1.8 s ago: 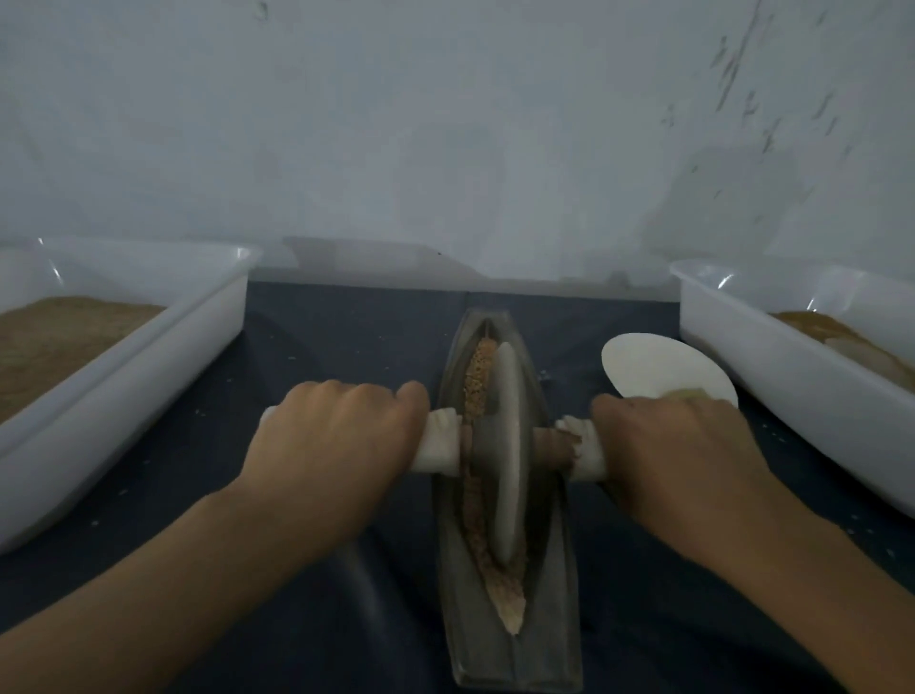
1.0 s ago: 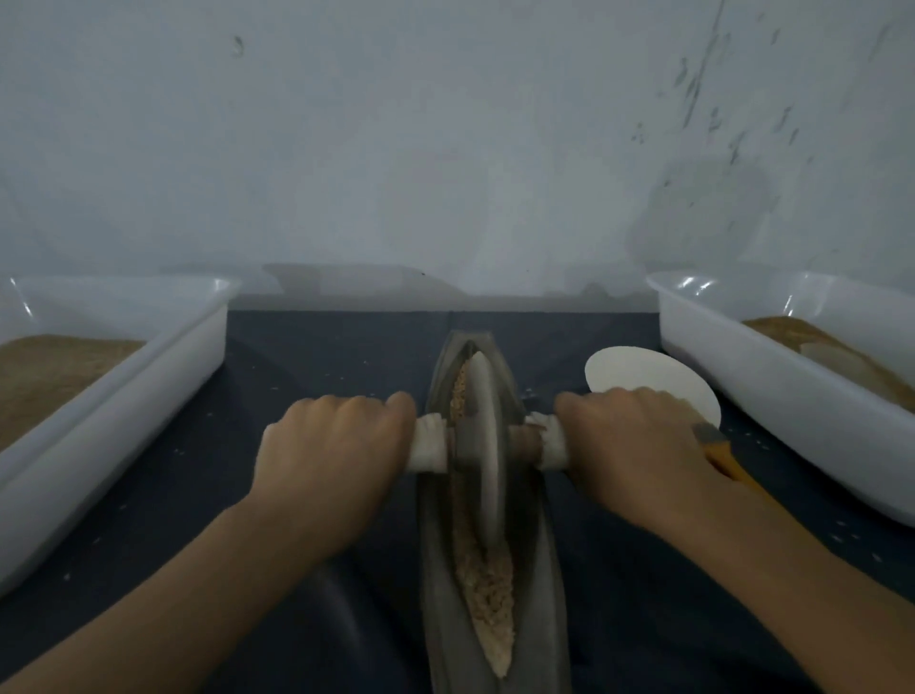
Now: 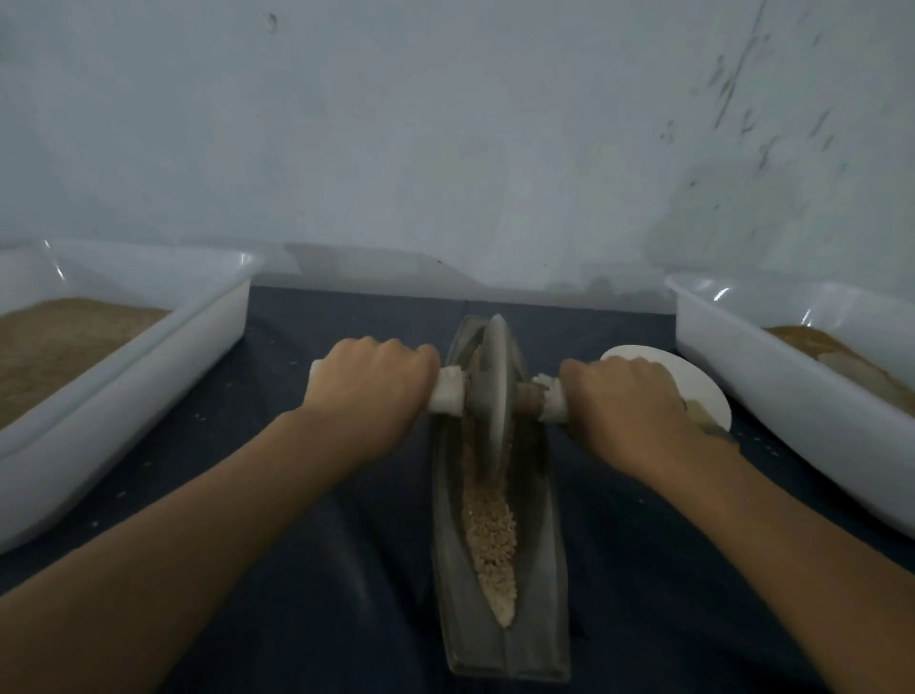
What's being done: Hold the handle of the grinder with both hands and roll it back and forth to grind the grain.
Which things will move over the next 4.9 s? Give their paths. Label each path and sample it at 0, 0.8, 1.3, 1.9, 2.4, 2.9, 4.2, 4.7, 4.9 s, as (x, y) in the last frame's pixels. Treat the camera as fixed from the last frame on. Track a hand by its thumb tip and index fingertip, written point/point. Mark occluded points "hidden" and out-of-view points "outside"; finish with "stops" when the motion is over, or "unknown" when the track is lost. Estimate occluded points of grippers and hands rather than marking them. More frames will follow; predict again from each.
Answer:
metal grinding wheel with handles: (496, 396) (498, 427) (487, 376) (493, 375) (499, 414) (504, 441) (510, 442) (494, 385) (500, 446)
left hand: (409, 385)/(412, 369) (395, 428)/(399, 409) (406, 368)/(408, 362) (409, 370)/(413, 359) (409, 409)/(411, 390) (387, 461)/(404, 422) (396, 447)/(409, 419) (417, 380)/(418, 369) (376, 471)/(397, 429)
right hand: (563, 404)/(579, 390) (569, 433)/(588, 421) (566, 377)/(569, 364) (558, 379)/(565, 366) (572, 422)/(580, 407) (593, 477)/(599, 447) (578, 466)/(598, 451) (556, 397)/(565, 380) (581, 456)/(598, 443)

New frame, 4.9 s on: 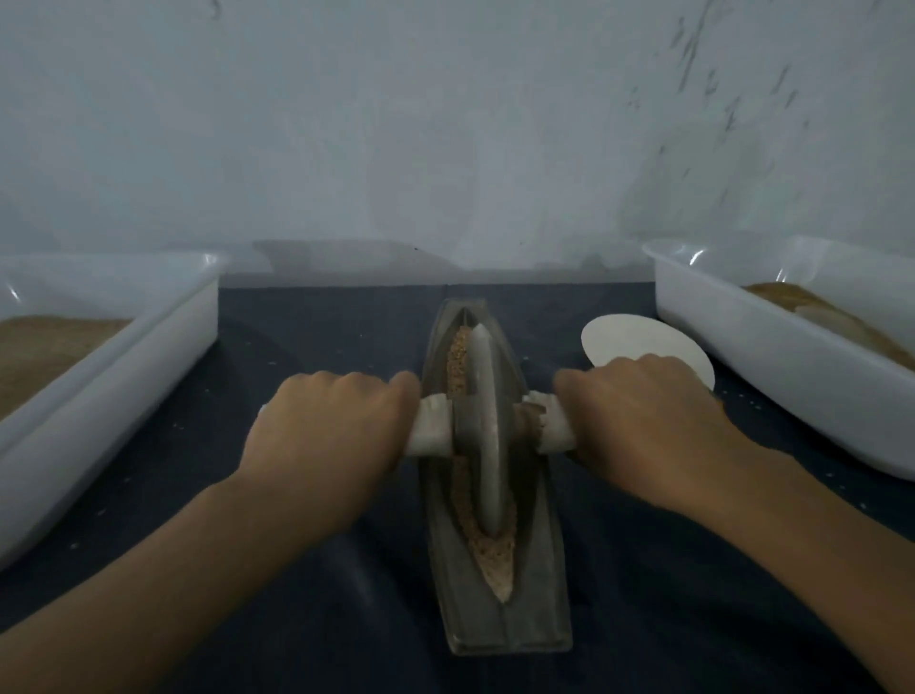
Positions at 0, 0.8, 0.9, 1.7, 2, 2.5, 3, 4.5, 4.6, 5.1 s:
metal grinding wheel with handles: (488, 425) (479, 385) (478, 386) (463, 369) (471, 373) (463, 368) (472, 403) (465, 342) (468, 343) (461, 359)
boat-shaped metal grinding trough: (489, 469) (485, 457) (486, 458) (456, 433) (465, 435) (470, 442) stops
left hand: (365, 462)/(381, 418) (422, 449)/(436, 360) (421, 455)/(437, 350) (414, 421)/(422, 338) (419, 422)/(427, 342) (391, 377)/(375, 356) (376, 443)/(378, 399) (401, 354)/(394, 336) (400, 350)/(397, 331) (391, 375)/(385, 357)
right hand: (569, 427)/(585, 413) (529, 432)/(504, 335) (523, 434)/(489, 327) (501, 399)/(478, 345) (521, 411)/(494, 353) (531, 371)/(536, 348) (552, 394)/(547, 385) (542, 336)/(535, 322) (539, 342)/(536, 328) (544, 356)/(539, 341)

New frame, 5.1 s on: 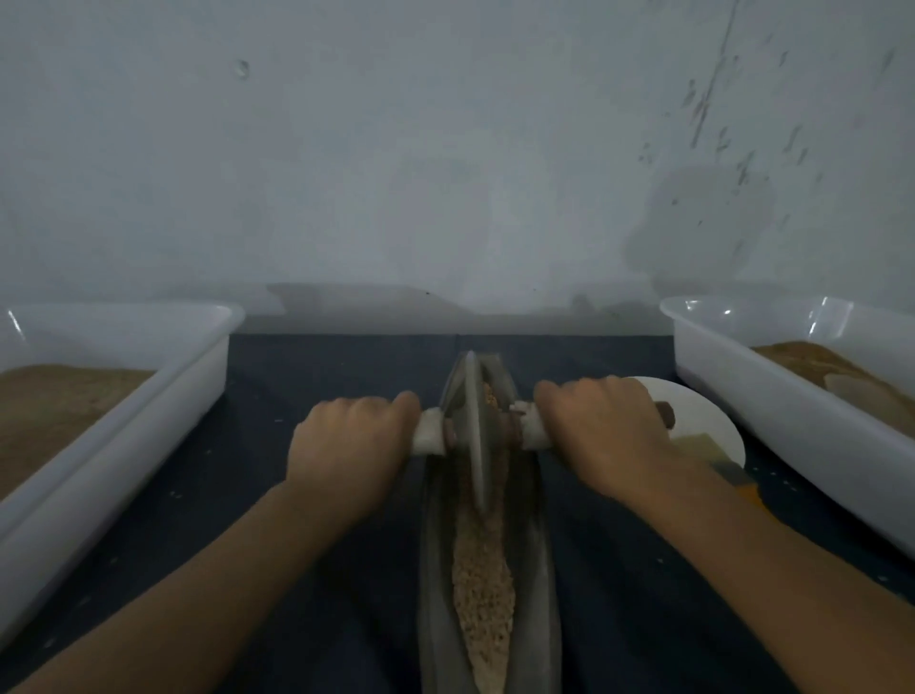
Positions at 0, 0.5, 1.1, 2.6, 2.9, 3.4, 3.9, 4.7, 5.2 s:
metal grinding wheel with handles: (476, 431) (493, 478) (489, 495) (482, 431) (482, 475) (487, 434) (474, 423) (480, 433) (492, 434)
left hand: (402, 443)/(397, 428) (368, 502)/(379, 473) (361, 528)/(376, 488) (407, 428)/(399, 425) (405, 482)/(396, 468) (413, 432)/(406, 428) (403, 431)/(397, 426) (409, 432)/(402, 426) (417, 434)/(413, 418)
right hand: (563, 428)/(558, 414) (584, 487)/(586, 473) (583, 503)/(589, 486) (557, 432)/(557, 417) (564, 476)/(573, 457) (551, 432)/(556, 417) (554, 420)/(553, 407) (556, 431)/(548, 412) (552, 437)/(554, 421)

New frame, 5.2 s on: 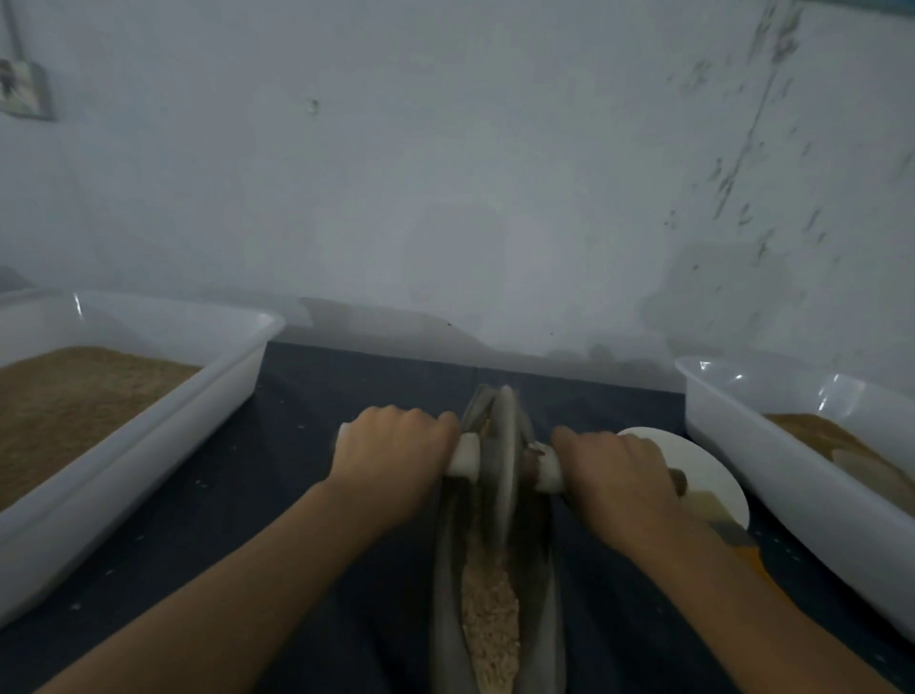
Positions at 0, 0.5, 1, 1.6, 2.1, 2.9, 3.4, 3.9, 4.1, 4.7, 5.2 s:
metal grinding wheel with handles: (505, 464) (500, 524) (501, 520) (495, 480) (498, 466) (503, 455) (500, 472) (488, 526) (489, 459) (500, 505) (507, 546)
left hand: (434, 455)/(434, 438) (402, 514)/(419, 488) (408, 521)/(426, 487) (424, 483)/(434, 454) (409, 471)/(426, 451) (426, 446)/(436, 427) (408, 475)/(422, 456) (357, 560)/(388, 517) (407, 465)/(415, 449) (378, 520)/(401, 493) (357, 580)/(401, 524)
right hand: (561, 475)/(566, 459) (575, 526)/(567, 508) (586, 553)/(579, 520) (567, 490)/(565, 470) (570, 477)/(569, 457) (566, 470)/(569, 452) (566, 487)/(571, 468) (597, 546)/(590, 518) (569, 465)/(565, 450) (579, 518)/(577, 495) (586, 573)/(592, 539)

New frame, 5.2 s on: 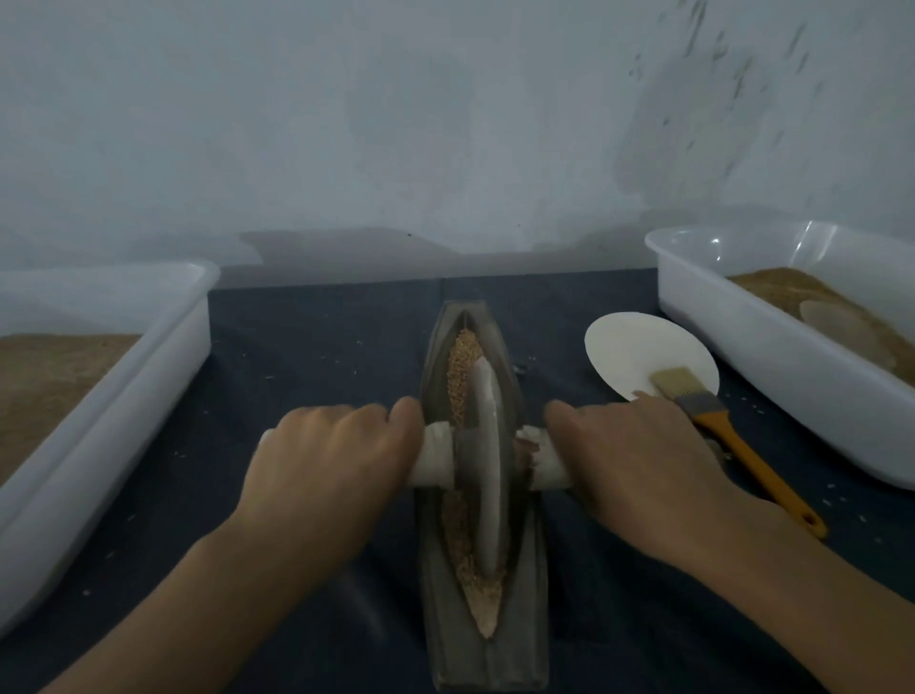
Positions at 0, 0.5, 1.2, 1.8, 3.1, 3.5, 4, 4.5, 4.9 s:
metal grinding wheel with handles: (488, 461) (472, 402) (475, 408) (467, 392) (470, 377) (466, 421) (477, 442) (477, 438) (469, 381)
left hand: (352, 515)/(380, 462) (388, 415)/(393, 395) (404, 407)/(405, 389) (406, 404)/(403, 387) (402, 387)/(403, 369) (374, 467)/(389, 430) (358, 507)/(383, 453) (404, 459)/(399, 422) (406, 389)/(402, 369)
right hand: (566, 468)/(568, 441) (544, 399)/(541, 379) (547, 412)/(541, 386) (539, 382)/(525, 358) (541, 371)/(531, 355) (542, 403)/(529, 382) (557, 443)/(543, 414) (546, 439)/(540, 412) (534, 375)/(525, 358)

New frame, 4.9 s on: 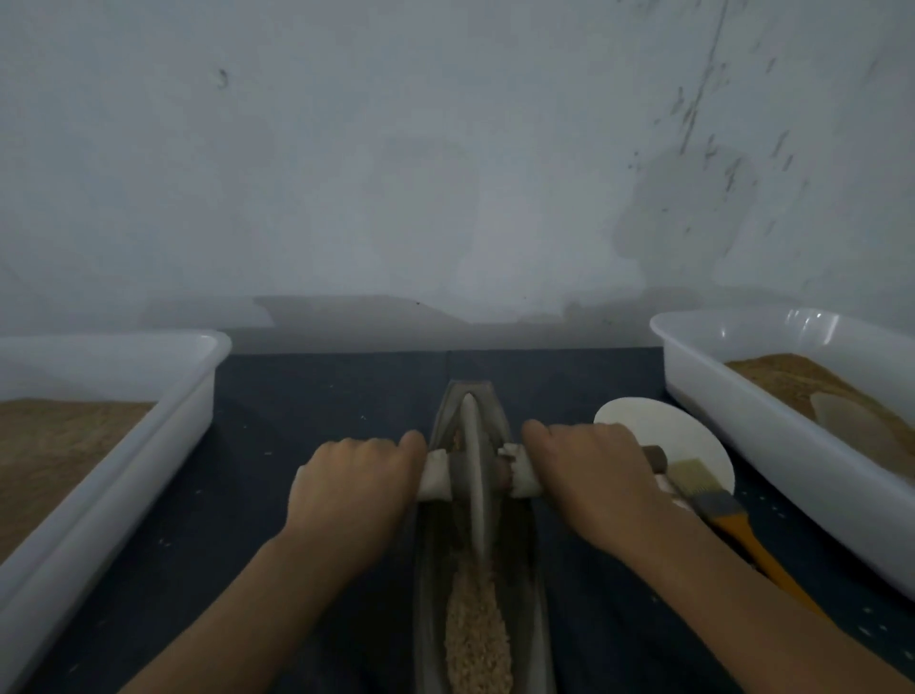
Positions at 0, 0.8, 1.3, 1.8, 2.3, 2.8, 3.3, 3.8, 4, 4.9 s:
metal grinding wheel with handles: (475, 474) (476, 481) (473, 468) (476, 522) (484, 559) (476, 517) (467, 470) (469, 498) (478, 467) (499, 572)
left hand: (409, 479)/(406, 461) (408, 491)/(406, 470) (404, 478)/(403, 462) (393, 536)/(397, 510) (405, 564)/(410, 523) (402, 534)/(402, 504) (405, 492)/(403, 470) (388, 545)/(394, 507) (408, 490)/(411, 460) (345, 635)/(379, 571)
right hand: (543, 468)/(533, 451) (544, 473)/(536, 452) (540, 460)/(530, 442) (545, 507)/(531, 474) (555, 548)/(547, 523) (547, 509)/(535, 478) (539, 461)/(528, 439) (553, 502)/(539, 473) (543, 458)/(536, 442) (615, 617)/(589, 569)

